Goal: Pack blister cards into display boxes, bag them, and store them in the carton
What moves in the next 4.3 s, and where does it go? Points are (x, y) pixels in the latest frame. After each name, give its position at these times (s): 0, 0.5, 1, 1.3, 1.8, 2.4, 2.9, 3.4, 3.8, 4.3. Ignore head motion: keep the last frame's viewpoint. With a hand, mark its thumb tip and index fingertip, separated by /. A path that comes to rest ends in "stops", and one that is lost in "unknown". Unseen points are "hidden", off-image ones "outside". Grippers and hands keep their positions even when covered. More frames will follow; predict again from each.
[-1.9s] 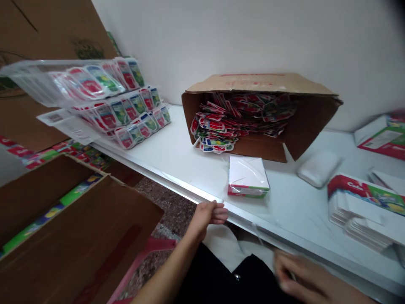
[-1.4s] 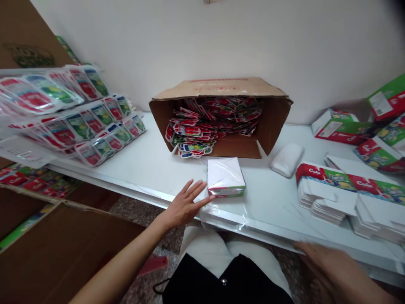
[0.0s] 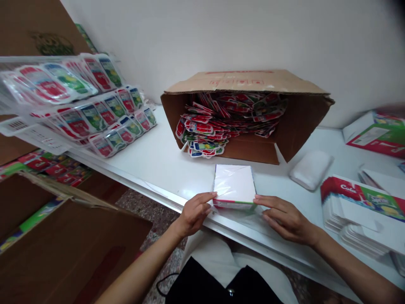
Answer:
closed display box in clear plastic bag: (234, 187) (237, 189) (236, 188) (236, 188) (230, 187) (236, 183) (141, 251) hidden outside outside
left hand: (209, 213)/(215, 212) (204, 196)/(212, 202) (211, 189)/(210, 205) (214, 189)/(206, 195) (224, 190)/(211, 181) (211, 194)/(207, 184) outside/(103, 269) unknown
right hand: (269, 218)/(262, 220) (270, 201)/(268, 210) (261, 197)/(266, 209) (258, 198)/(266, 208) (234, 190)/(244, 173) (249, 189)/(251, 172) (145, 203)/(126, 219) (57, 256)/(37, 232) (75, 241)/(58, 226) (78, 238)/(59, 225)

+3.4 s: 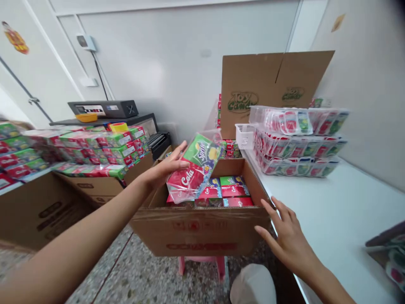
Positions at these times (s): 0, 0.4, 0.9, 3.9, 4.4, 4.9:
closed display box in clear plastic bag: (194, 168) (208, 191) (211, 210) hidden hidden hidden
open display box with white interior: hidden hidden hidden hidden outside (392, 280)
left hand: (187, 164)/(189, 145) (207, 185)/(213, 173) (204, 228)/(219, 199) unknown

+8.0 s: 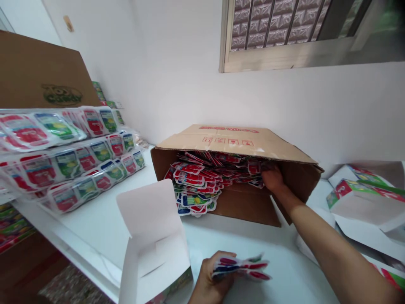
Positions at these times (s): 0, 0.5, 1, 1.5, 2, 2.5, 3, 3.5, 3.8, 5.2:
bunch of blister cards: (240, 269) (242, 267) (241, 277) (241, 271) (240, 271) (241, 260) (242, 269) (242, 267) (243, 264) (245, 264)
left hand: (236, 276)/(238, 269) (233, 272)/(231, 259) (237, 282)/(239, 276) (232, 270)/(222, 241) (235, 281)/(233, 271) (233, 273)/(229, 263) (240, 284)/(234, 260) (238, 282)/(233, 267) (239, 280)/(233, 262) (241, 282)/(235, 259)

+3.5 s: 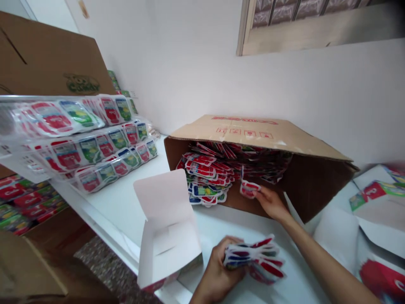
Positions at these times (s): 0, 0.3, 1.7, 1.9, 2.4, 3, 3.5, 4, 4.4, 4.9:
left hand: (248, 271)/(244, 257) (250, 270)/(244, 252) (253, 272)/(246, 249) (252, 272)/(247, 252) (249, 271)/(245, 247) (249, 271)/(246, 251) (248, 271)/(244, 245) (252, 274)/(246, 245) (253, 278)/(247, 247) (252, 275)/(229, 221)
right hand: (253, 191)/(248, 191) (268, 245)/(255, 242) (277, 229)/(271, 229) (262, 215)/(256, 211) (238, 212)/(244, 218) (271, 167)/(272, 162) (244, 230)/(248, 230) (266, 188)/(267, 182) (263, 197)/(262, 199) (265, 230)/(266, 237)

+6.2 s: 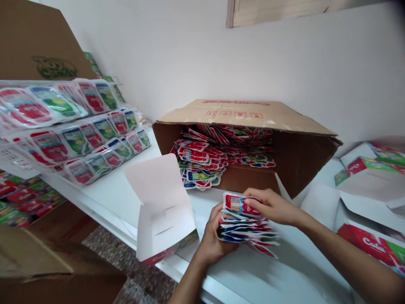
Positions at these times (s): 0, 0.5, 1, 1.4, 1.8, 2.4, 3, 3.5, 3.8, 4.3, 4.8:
bunch of blister cards: (247, 225) (247, 230) (246, 229) (248, 229) (249, 233) (250, 231) (251, 231) (252, 232) stops
left hand: (242, 244)/(237, 222) (240, 242)/(223, 205) (242, 244)/(238, 220) (242, 247)/(239, 221) (238, 245)/(226, 209) (241, 248)/(234, 223) (241, 247)/(228, 206) (245, 252)/(236, 225) (242, 250)/(236, 223) (243, 250)/(226, 205) (244, 251)/(238, 223)
right hand: (248, 202)/(247, 207) (216, 203)/(223, 210) (255, 172)/(256, 166) (249, 176)/(249, 179) (245, 215)/(249, 220) (239, 166)/(238, 166) (258, 205)/(256, 213) (240, 165)/(239, 162) (252, 177)/(250, 181) (255, 201)/(249, 206) (256, 174)/(259, 171)

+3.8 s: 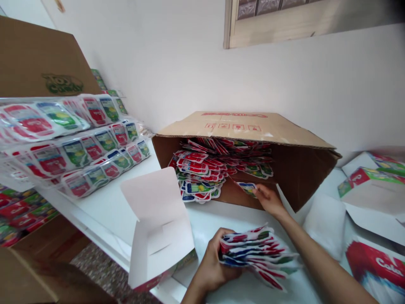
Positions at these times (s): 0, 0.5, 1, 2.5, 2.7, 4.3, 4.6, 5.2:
left hand: (245, 273)/(238, 241) (247, 274)/(227, 221) (247, 275)/(240, 242) (245, 278)/(241, 245) (246, 278)/(241, 243) (245, 266)/(226, 223) (257, 285)/(246, 233) (260, 288)/(244, 229)
right hand: (253, 189)/(251, 193) (257, 215)/(252, 221) (257, 185)/(260, 182) (250, 213)/(237, 212) (251, 217)/(239, 218) (289, 202)/(259, 201) (284, 201)/(250, 194) (291, 213)/(263, 210)

